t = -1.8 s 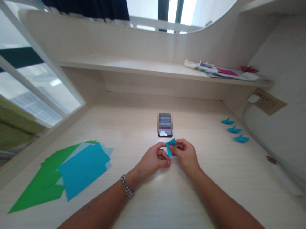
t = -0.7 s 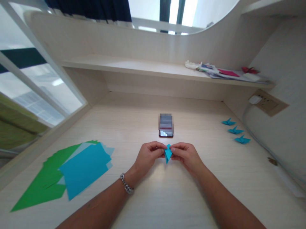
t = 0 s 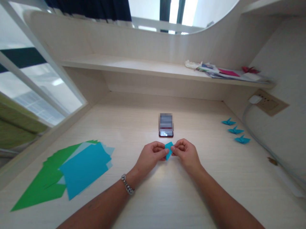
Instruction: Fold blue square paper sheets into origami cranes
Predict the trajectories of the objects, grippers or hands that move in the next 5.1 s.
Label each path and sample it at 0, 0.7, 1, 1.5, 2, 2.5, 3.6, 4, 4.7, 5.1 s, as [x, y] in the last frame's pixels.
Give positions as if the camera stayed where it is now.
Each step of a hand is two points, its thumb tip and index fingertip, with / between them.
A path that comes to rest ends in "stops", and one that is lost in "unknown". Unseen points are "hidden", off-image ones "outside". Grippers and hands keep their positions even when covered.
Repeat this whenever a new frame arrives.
partly folded blue origami paper: [169, 150] [173, 149] [173, 153] [169, 157] [169, 148] [168, 149] [167, 153] [167, 147] [168, 145] [167, 144]
left hand: [170, 151]/[167, 149] [171, 153]/[170, 158] [169, 153]/[170, 157] [167, 154]/[167, 158] [165, 148]/[165, 153] [166, 151]/[164, 157] [164, 143]/[163, 151] [168, 149]/[169, 146] [167, 148]/[167, 140] [167, 151]/[167, 146]
right hand: [171, 148]/[176, 148] [171, 148]/[174, 142] [169, 150]/[169, 149] [168, 152]/[168, 154] [167, 153]/[169, 153] [167, 153]/[168, 155] [169, 150]/[169, 153] [171, 148]/[170, 146] [171, 148]/[171, 143] [166, 156]/[168, 147]

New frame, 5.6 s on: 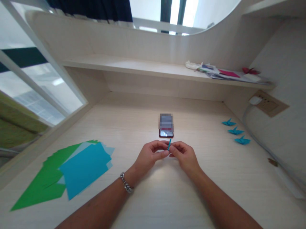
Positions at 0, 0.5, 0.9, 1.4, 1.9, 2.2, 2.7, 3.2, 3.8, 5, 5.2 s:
partly folded blue origami paper: [169, 146] [169, 146] [167, 149] [167, 152] [169, 154] [169, 154] [169, 155] [169, 158] [170, 160] [169, 150] [168, 148]
right hand: [169, 150]/[169, 148] [170, 148]/[168, 147] [170, 149]/[169, 149] [169, 151]/[168, 151] [170, 150]/[170, 148] [171, 149]/[172, 146] [171, 149]/[174, 148] [171, 149]/[176, 149] [170, 151]/[175, 147] [166, 153]/[168, 155] [166, 153]/[167, 152]

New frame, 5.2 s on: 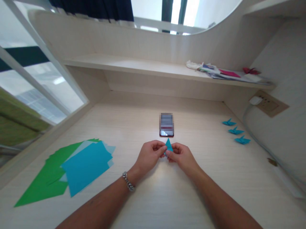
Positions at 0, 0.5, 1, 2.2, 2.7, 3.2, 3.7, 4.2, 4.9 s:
left hand: [168, 148]/[168, 148] [168, 148]/[168, 147] [168, 147]/[166, 143] [168, 152]/[169, 149] [167, 150]/[163, 148] [168, 149]/[161, 144] [167, 148]/[163, 141] [166, 145]/[168, 145] [168, 149]/[166, 146]
right hand: [166, 152]/[168, 151] [165, 153]/[166, 156] [169, 148]/[170, 146] [172, 147]/[171, 148] [169, 151]/[174, 148] [169, 149]/[173, 145] [167, 153]/[171, 148] [170, 147]/[167, 145] [170, 148]/[169, 146]

